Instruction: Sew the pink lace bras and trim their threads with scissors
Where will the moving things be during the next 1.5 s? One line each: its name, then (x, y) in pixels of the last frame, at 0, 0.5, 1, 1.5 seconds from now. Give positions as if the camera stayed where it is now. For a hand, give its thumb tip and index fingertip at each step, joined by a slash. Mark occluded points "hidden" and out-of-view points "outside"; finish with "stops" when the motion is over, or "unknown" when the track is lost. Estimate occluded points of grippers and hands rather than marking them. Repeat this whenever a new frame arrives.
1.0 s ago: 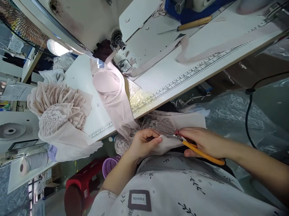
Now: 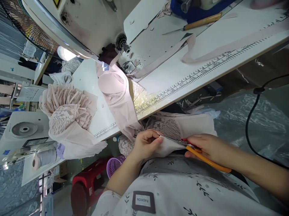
right hand: (182, 151)/(196, 151) (188, 155)/(200, 149) (190, 158)/(202, 152) unknown

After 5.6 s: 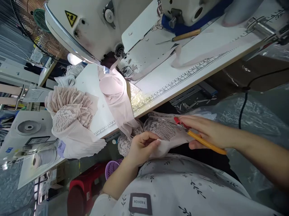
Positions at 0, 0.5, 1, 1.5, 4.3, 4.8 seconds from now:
red and orange scissors: (190, 131) (180, 139) (179, 139) (179, 140) (170, 138) (155, 130)
pink lace bra: (157, 132) (154, 130) (154, 128) (154, 128) (133, 152) (144, 148)
left hand: (161, 141)/(159, 142) (150, 138)/(150, 139) (149, 136)/(148, 136) (150, 135)/(148, 136) (115, 163)/(113, 155) (157, 173)/(154, 156)
right hand: (182, 146)/(187, 134) (180, 158)/(183, 141) (177, 156)/(186, 140) (176, 156)/(186, 143) (152, 139)/(150, 133) unknown

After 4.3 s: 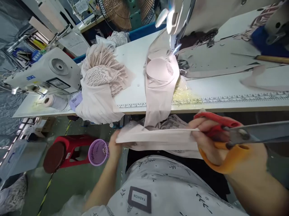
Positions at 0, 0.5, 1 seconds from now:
red and orange scissors: (233, 137) (208, 124) (191, 116)
pink lace bra: (156, 136) (164, 138) (160, 143)
left hand: (121, 138)/(121, 130) (166, 164)/(169, 149) (152, 100)/(148, 99)

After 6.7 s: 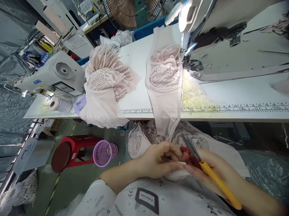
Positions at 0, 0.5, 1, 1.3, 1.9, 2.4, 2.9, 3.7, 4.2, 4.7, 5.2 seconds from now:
red and orange scissors: (202, 164) (204, 163) (205, 161) (186, 158) (201, 163) (235, 147) (221, 144) (199, 158) (190, 164) (214, 155) (211, 156)
pink lace bra: (176, 173) (169, 155) (174, 161) (167, 162) (164, 161) (189, 168) (191, 166) (167, 149) (162, 159) (167, 165) (172, 167)
left hand: (185, 168)/(178, 159) (152, 146)/(153, 147) (167, 155)/(166, 155) (165, 155)/(158, 155) (152, 143)/(152, 135) (196, 154)/(200, 138) (195, 149)/(190, 153) (161, 129)/(156, 131) (154, 132)/(151, 133) (180, 143)/(171, 144) (183, 142)/(177, 144)

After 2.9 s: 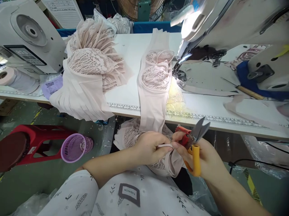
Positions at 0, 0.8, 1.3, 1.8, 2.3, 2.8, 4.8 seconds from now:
red and orange scissors: (192, 144) (172, 155) (163, 160) (184, 153) (180, 153) (180, 153) (164, 160)
pink lace bra: (166, 162) (148, 147) (141, 156) (147, 162) (150, 164) (149, 163) (135, 161)
left hand: (172, 148)/(167, 151) (146, 127)/(140, 129) (139, 129)/(134, 131) (161, 142)/(153, 142) (163, 140)/(158, 142) (166, 143)/(158, 142) (137, 146)/(131, 144)

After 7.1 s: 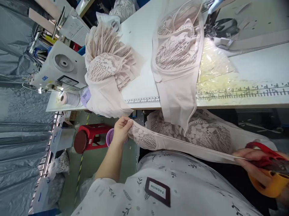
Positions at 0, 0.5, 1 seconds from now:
pink lace bra: (165, 143) (162, 139) (199, 144)
left hand: (133, 121)/(129, 122) (147, 119)/(144, 116) (225, 148)/(214, 151)

